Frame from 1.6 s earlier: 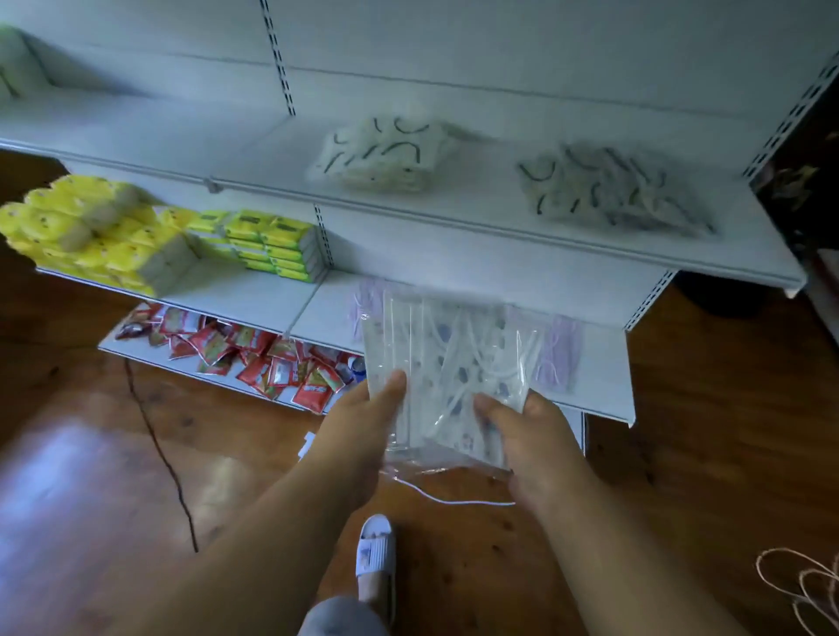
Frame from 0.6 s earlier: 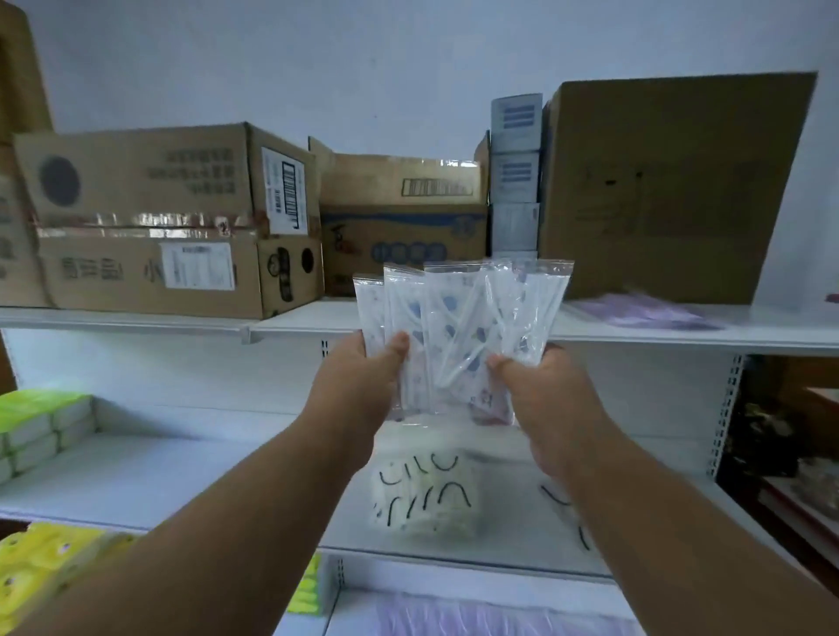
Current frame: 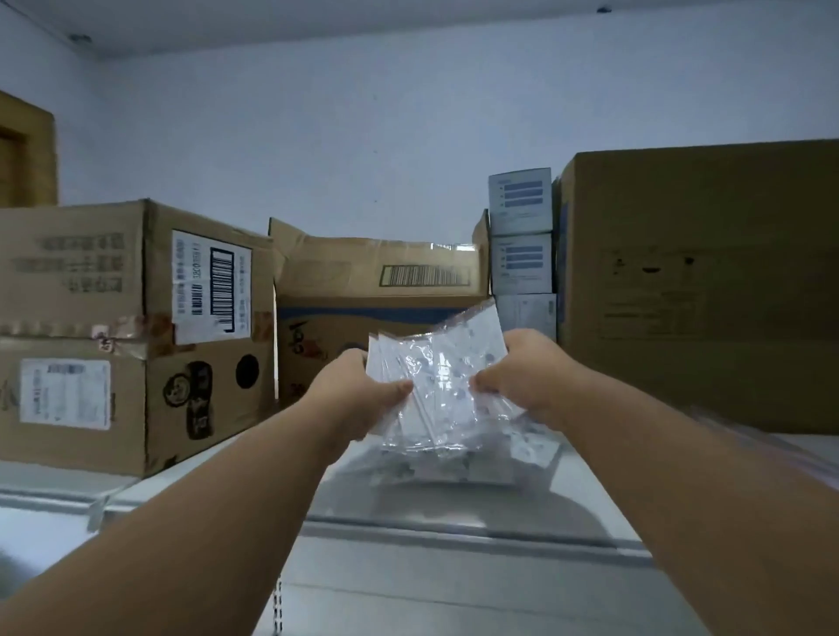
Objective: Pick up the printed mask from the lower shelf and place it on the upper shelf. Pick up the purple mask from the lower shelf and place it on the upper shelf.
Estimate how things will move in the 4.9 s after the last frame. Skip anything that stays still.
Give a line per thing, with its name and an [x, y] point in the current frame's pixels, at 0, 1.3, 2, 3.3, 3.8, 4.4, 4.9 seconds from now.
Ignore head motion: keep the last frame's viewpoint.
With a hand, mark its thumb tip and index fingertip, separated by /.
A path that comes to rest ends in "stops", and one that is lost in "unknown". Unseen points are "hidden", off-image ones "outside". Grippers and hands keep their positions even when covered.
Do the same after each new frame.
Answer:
left hand: [415, 380]/[378, 369] outside outside unknown
right hand: [468, 386]/[480, 372] outside outside outside outside outside outside

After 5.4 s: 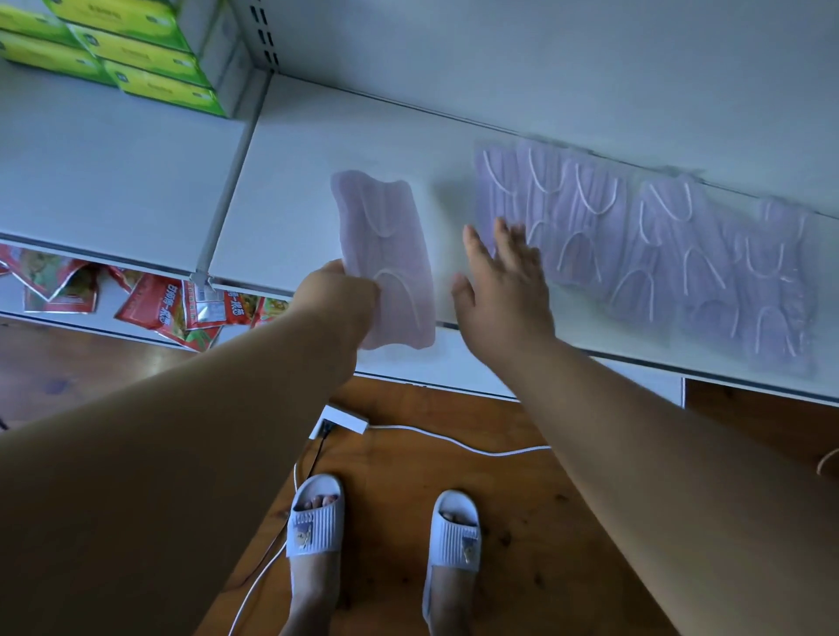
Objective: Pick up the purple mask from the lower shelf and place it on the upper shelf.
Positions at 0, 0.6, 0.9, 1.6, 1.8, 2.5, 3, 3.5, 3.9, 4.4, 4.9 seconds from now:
bunch of purple masks: [385, 258] [409, 266] [432, 271] [456, 271] [467, 272] [546, 306] [597, 318] [574, 297] [581, 283] [603, 299] [647, 284]
left hand: [368, 286]/[373, 273] [406, 282]/[399, 287] [417, 295]/[411, 290] [440, 296]/[437, 294] [451, 295]/[448, 292] [553, 344]/[534, 328] [587, 338]/[577, 331] [551, 323]/[539, 302] [544, 319]/[539, 301] [578, 328]/[563, 311] [650, 288]/[604, 301]
right hand: [462, 273]/[471, 234] [452, 310]/[436, 274] [495, 290]/[514, 248] [531, 287]/[542, 254] [549, 286]/[558, 264] [564, 317]/[571, 313] [618, 347]/[616, 330] [641, 306]/[629, 293] [712, 318]/[680, 308] [668, 307]/[651, 286] [688, 336]/[656, 317]

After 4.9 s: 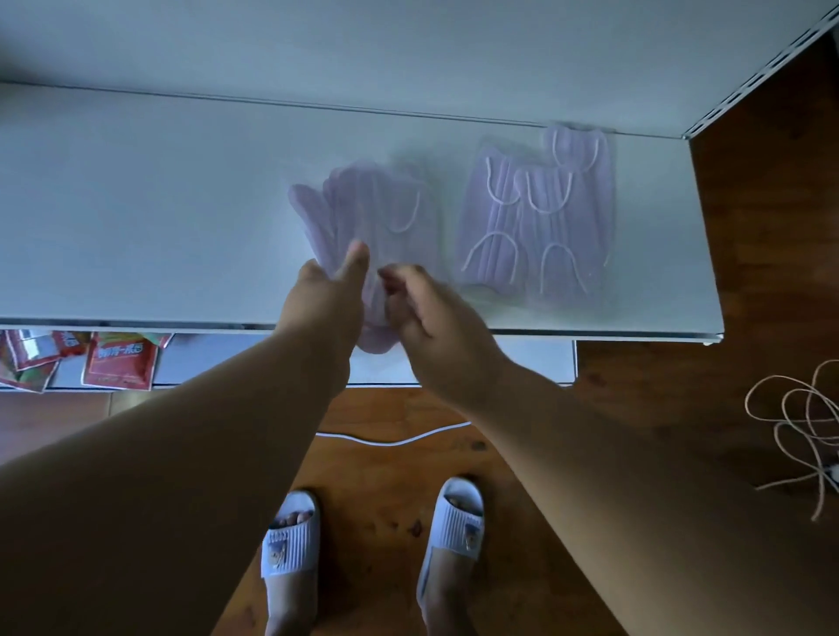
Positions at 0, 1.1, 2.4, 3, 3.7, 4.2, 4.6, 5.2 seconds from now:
bunch of purple masks: [374, 243] [435, 265] [449, 397] hidden hidden hidden hidden hidden
left hand: [364, 247]/[344, 269] [422, 291]/[412, 283] [412, 503]/[398, 465] unknown
right hand: [394, 294]/[388, 278] [515, 285]/[521, 253] [536, 435]/[509, 392] unknown

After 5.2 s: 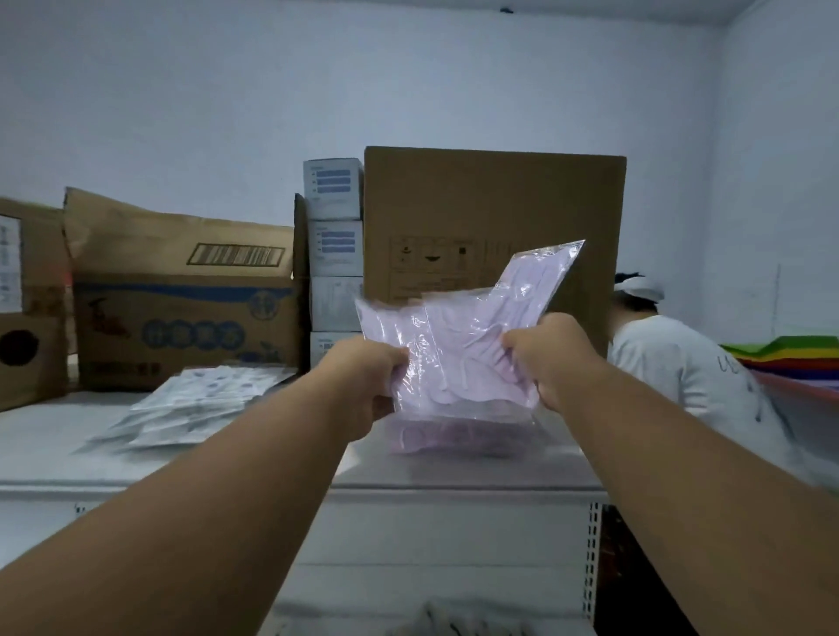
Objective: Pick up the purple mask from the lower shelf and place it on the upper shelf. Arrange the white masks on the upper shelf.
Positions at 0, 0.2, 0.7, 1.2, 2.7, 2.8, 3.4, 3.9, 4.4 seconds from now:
bunch of purple masks: [459, 357] [454, 396] [458, 416] [458, 416] hidden hidden hidden hidden hidden
left hand: [398, 372]/[400, 370] [400, 400]/[399, 402] [405, 372]/[401, 354] [209, 470]/[231, 440] outside outside outside outside outside
right hand: [508, 339]/[511, 341] [489, 384]/[498, 378] [462, 360]/[474, 349] [249, 396]/[267, 397] outside outside outside outside outside

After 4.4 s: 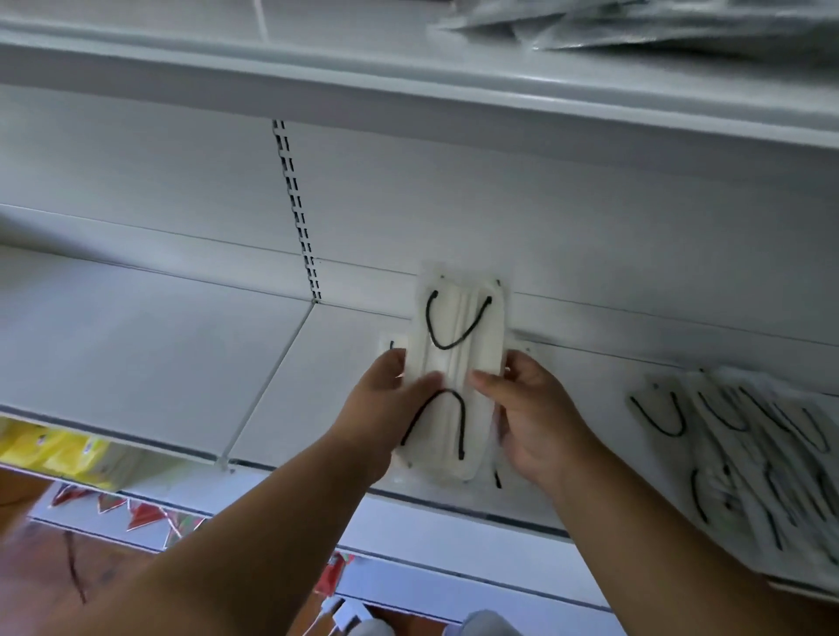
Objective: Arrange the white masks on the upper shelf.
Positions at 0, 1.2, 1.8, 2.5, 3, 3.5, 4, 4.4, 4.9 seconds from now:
stack of white masks with black loops: [452, 378] [318, 370] [321, 357] [300, 379] [334, 371] [401, 362] [387, 333] stops
left hand: [440, 374]/[433, 365] [275, 374]/[281, 360] [229, 354]/[221, 325] [225, 363]/[228, 342] [261, 359]/[257, 343] [330, 340]/[326, 328] [308, 313]/[322, 310] [349, 349]/[335, 315] [360, 353]/[366, 332]
right hand: [465, 379]/[467, 368] [321, 366]/[349, 359] [355, 370]/[357, 351] [332, 394]/[333, 369] [358, 373]/[367, 360] [447, 358]/[462, 352] [424, 328]/[448, 321] [396, 363]/[427, 331] [394, 356]/[420, 332]

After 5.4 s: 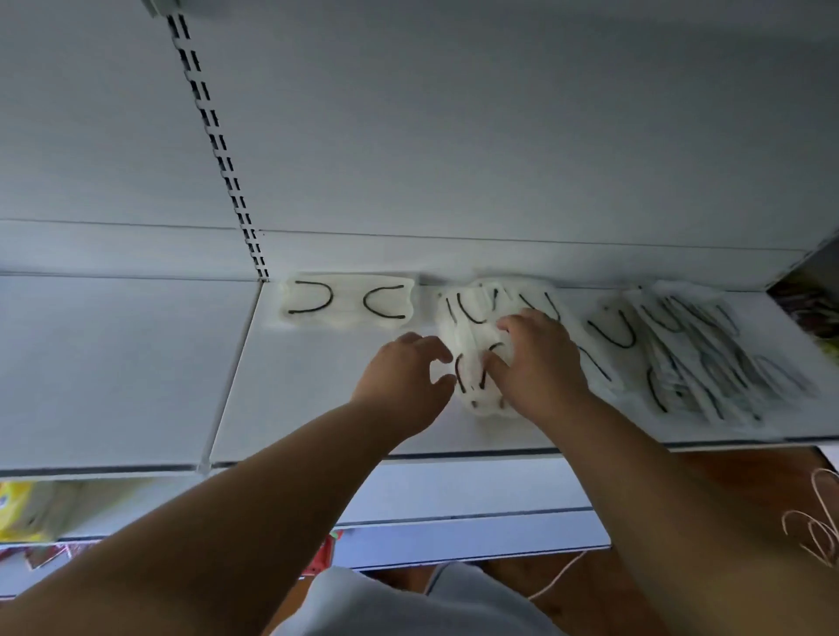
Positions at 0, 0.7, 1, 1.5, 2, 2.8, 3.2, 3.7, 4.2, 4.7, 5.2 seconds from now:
stack of white masks with black loops: [480, 344] [534, 345] [528, 336] [539, 343] [355, 307] [329, 355] [339, 377] [332, 372] [337, 369] [328, 307] [334, 288]
left hand: [454, 373]/[449, 354] [496, 339]/[483, 349] [505, 338]/[482, 333] [514, 337]/[480, 321] [351, 308]/[341, 293] [257, 344]/[262, 336] [289, 366]/[268, 336] [288, 376]/[267, 345] [269, 372]/[272, 349] [268, 300]/[248, 279] [319, 307]/[296, 279]
right hand: [482, 351]/[500, 325] [535, 350]/[541, 342] [530, 348]/[525, 332] [538, 313]/[532, 320] [422, 312]/[428, 310] [388, 357]/[409, 326] [391, 368]/[410, 335] [398, 376]/[411, 352] [429, 364]/[426, 356] [415, 303]/[432, 302] [392, 287]/[407, 292]

